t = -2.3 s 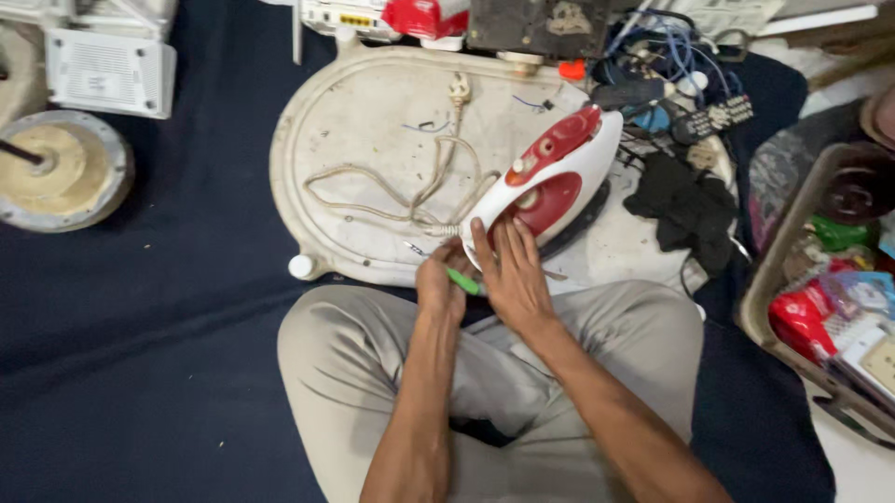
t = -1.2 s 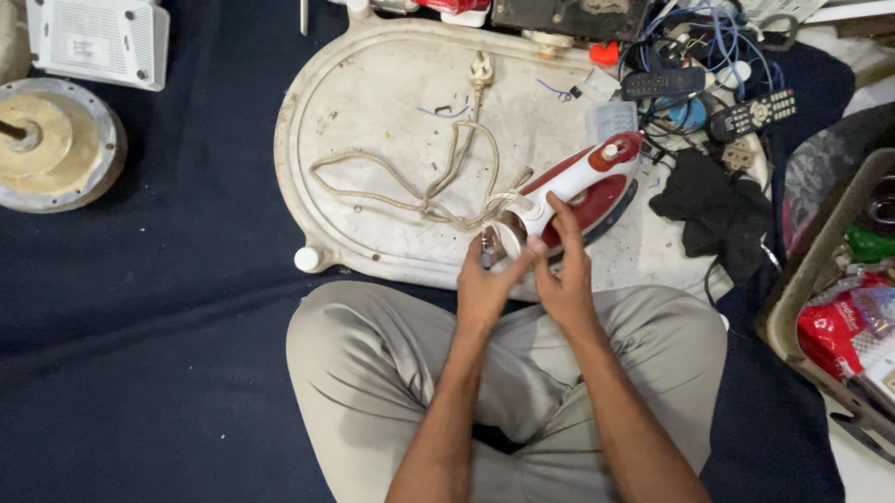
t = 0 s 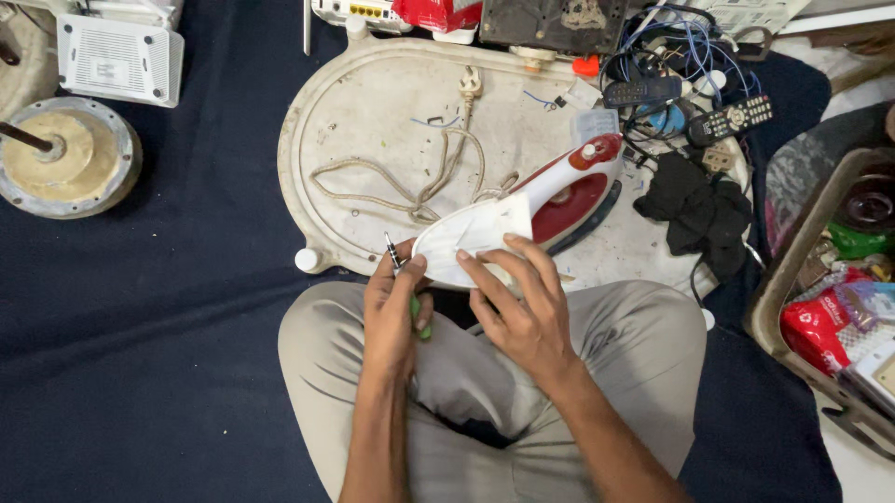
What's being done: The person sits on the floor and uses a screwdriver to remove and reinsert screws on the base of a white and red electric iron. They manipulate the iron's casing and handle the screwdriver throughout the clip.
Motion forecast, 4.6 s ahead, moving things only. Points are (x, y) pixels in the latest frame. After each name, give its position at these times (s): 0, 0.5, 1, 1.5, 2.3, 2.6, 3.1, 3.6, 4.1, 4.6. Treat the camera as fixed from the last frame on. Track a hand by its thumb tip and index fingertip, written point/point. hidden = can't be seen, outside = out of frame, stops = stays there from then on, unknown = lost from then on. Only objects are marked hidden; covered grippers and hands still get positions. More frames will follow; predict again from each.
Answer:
white plastic iron heel cover: (473, 240) (524, 235) (548, 240) (552, 241) (558, 237) (540, 235) (542, 229) (538, 232) (545, 230) (548, 225)
green-handled screwdriver: (407, 285) (458, 284) (485, 249) (523, 257) (515, 269) (509, 263) (515, 252) stops
left hand: (417, 261)/(425, 246) (471, 284)/(491, 242) (501, 276)/(509, 224) (522, 275)/(533, 235) (528, 275)/(519, 248) (518, 271)/(502, 248) (521, 262)/(503, 243) (526, 269)/(506, 245) (523, 260)/(507, 243) (524, 258)/(514, 238)
right hand: (481, 285)/(463, 255) (542, 264)/(532, 224) (566, 267)/(553, 223) (568, 265)/(562, 222) (556, 258)/(570, 220) (545, 252)/(555, 216) (546, 249)/(558, 212) (545, 248)/(558, 212) (549, 248)/(563, 210) (552, 245)/(566, 205)

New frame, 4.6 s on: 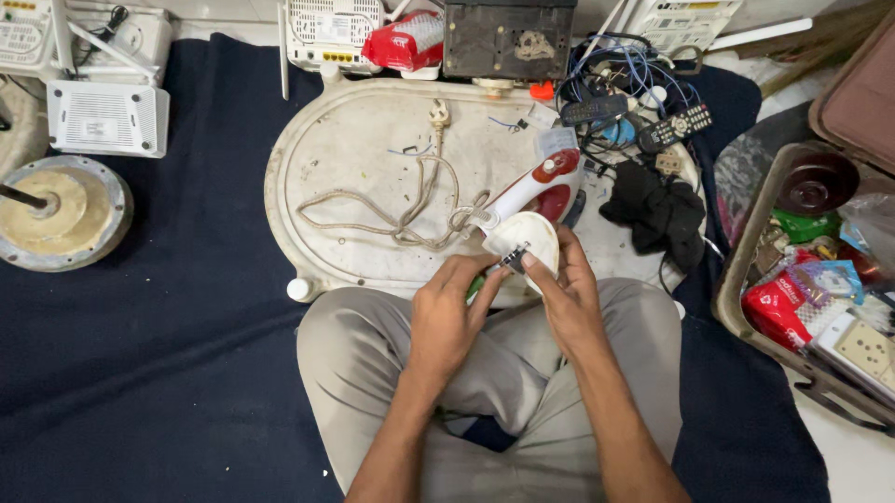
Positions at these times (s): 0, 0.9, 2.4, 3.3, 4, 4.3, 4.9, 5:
white plastic iron heel cover: (524, 245) (528, 250) (541, 246) (535, 241) (554, 209) (550, 213) (545, 224) (545, 224)
green-handled screwdriver: (494, 271) (493, 277) (509, 274) (511, 263) (508, 239) (515, 236) stops
left hand: (504, 274)/(493, 256) (506, 277)/(492, 259) (519, 279)/(510, 263) (521, 259)/(515, 251) (521, 241)/(516, 235) (527, 239)/(518, 235) stops
right hand: (529, 261)/(539, 225) (525, 263)/(540, 237) (537, 260)/(553, 232) (534, 251)/(547, 222) (541, 230)/(556, 204) (541, 234)/(555, 208) stops

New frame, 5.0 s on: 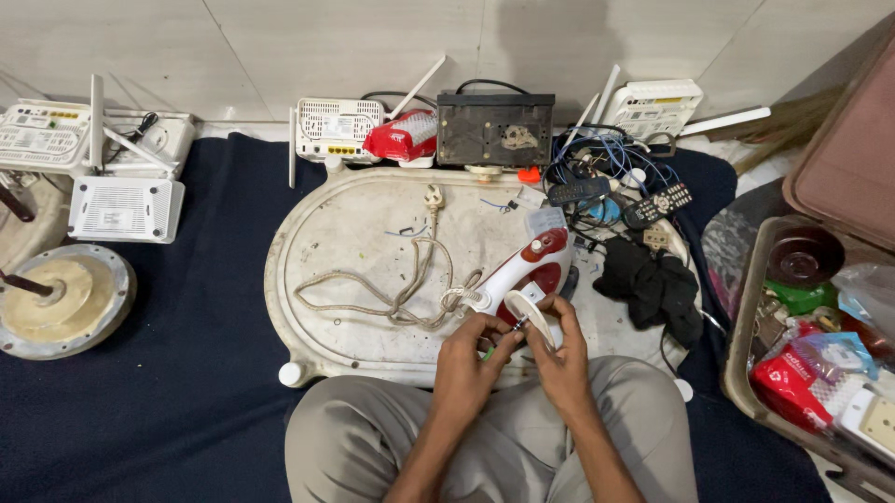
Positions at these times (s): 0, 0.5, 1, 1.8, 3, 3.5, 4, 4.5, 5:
green-handled screwdriver: (502, 338) (501, 338) (504, 342) (504, 341) (498, 341) (496, 342) (493, 341) (486, 334) (481, 347)
left hand: (518, 336)/(505, 331) (518, 337)/(504, 332) (519, 337)/(504, 329) (520, 338)/(503, 329) (508, 336)/(503, 329) (508, 335)/(501, 331) (506, 338)/(499, 331) (493, 342)/(483, 329) (487, 354)/(480, 325)

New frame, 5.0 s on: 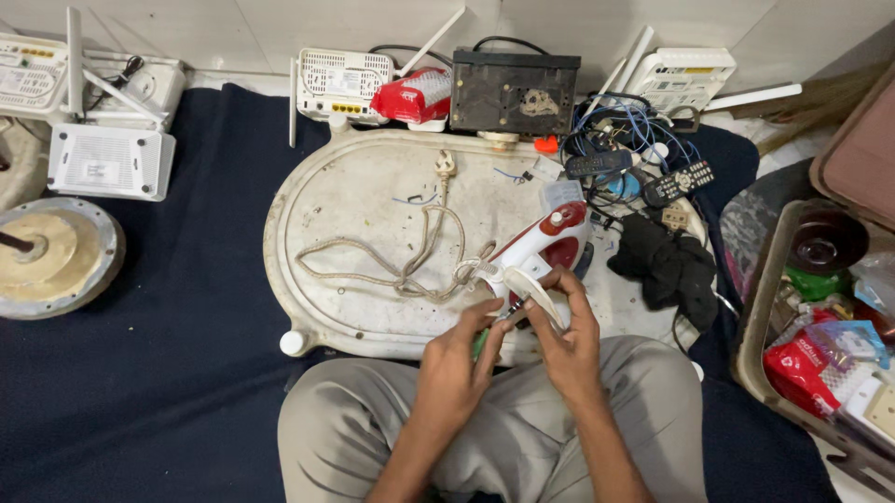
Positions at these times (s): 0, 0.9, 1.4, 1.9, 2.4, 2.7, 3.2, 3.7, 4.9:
white plastic iron heel cover: (537, 293) (541, 296) (543, 292) (548, 296) (554, 300) (554, 299) (553, 291) (562, 285) (548, 298)
green-handled screwdriver: (498, 323) (505, 325) (505, 320) (513, 325) stops
left hand: (504, 330)/(498, 301) (519, 330)/(501, 306) (517, 326)/(506, 309) (526, 331)/(520, 318) (528, 330)/(522, 314) (532, 336)/(515, 315) (520, 333)/(511, 314) (525, 342)/(505, 314) (513, 340)/(500, 320)
right hand: (528, 302)/(542, 276) (532, 305)/(548, 274) (535, 303)/(554, 273) (546, 308)/(565, 274) (550, 307)/(570, 277) (547, 308)/(570, 274) (544, 309)/(567, 296) (543, 304)/(565, 289) (543, 306)/(564, 280)

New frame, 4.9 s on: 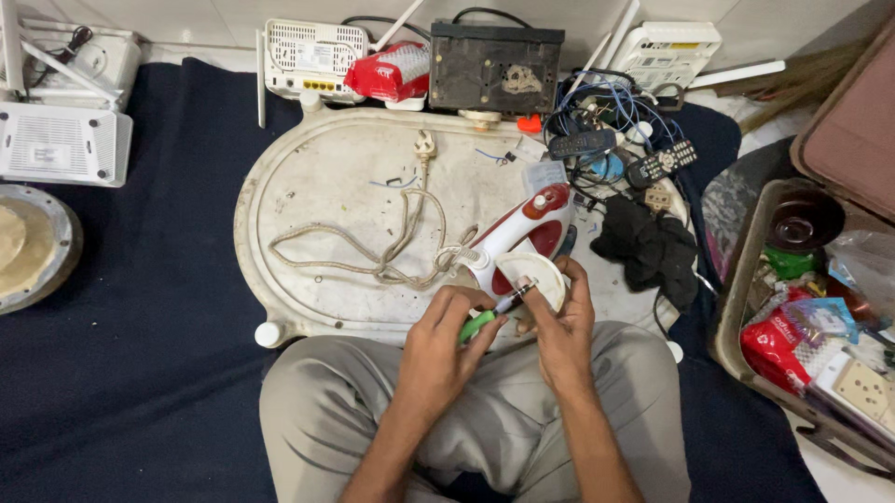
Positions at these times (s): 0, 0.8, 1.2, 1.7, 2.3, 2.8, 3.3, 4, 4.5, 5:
white plastic iron heel cover: (534, 278) (536, 276) (540, 274) (528, 282) (527, 287) (533, 288) (539, 284) (533, 283) (511, 291) (528, 282)
green-handled screwdriver: (495, 310) (488, 311) (482, 315) (486, 316) (481, 313) (483, 310) (460, 311) (405, 292) (401, 285) (397, 286)
left hand: (499, 322)/(486, 302) (493, 321)/(483, 307) (495, 329)/(481, 309) (491, 317)/(490, 316) (493, 316)/(491, 305) (496, 319)/(491, 300) (470, 306)/(470, 260) (418, 282)/(418, 288) (404, 298)/(402, 304) (408, 290)/(393, 272)
right hand: (529, 286)/(550, 260) (529, 292)/(551, 264) (522, 297)/(539, 279) (520, 300)/(537, 279) (523, 297)/(540, 269) (527, 300)/(540, 268) (539, 294)/(536, 280) (578, 297)/(560, 292) (548, 307)/(533, 305) (565, 296)/(528, 293)

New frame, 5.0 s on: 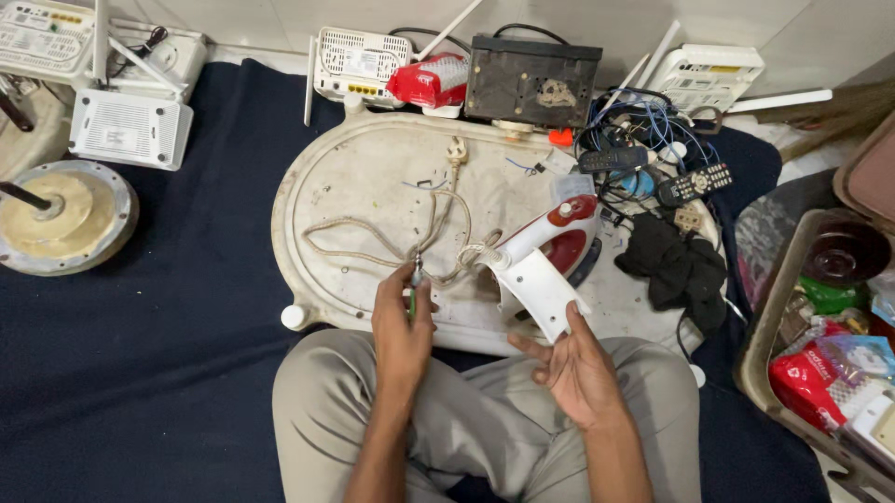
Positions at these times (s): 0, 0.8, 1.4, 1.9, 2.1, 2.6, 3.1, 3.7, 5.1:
white plastic iron heel cover: (541, 292) (559, 284) (567, 296) (566, 284) (564, 283) (565, 287) (564, 282) (556, 282) (575, 279)
green-handled screwdriver: (414, 284) (501, 298) (506, 307) (495, 313) (495, 320) (501, 317) (502, 318) (500, 323) (510, 317)
left hand: (424, 288)/(411, 270) (494, 321)/(500, 292) (501, 324)/(503, 296) (501, 324)/(497, 297) (501, 322)/(492, 303) (501, 330)/(494, 312) (506, 327)/(495, 311) (499, 326)/(500, 331) (498, 346)/(504, 316)
right hand: (578, 308)/(541, 303) (553, 298)/(547, 279) (537, 314)/(546, 291) (528, 314)/(532, 299) (526, 315)/(530, 302) (527, 320)/(532, 305) (529, 317)/(531, 308) (526, 318)/(525, 307) (550, 307)/(540, 307)

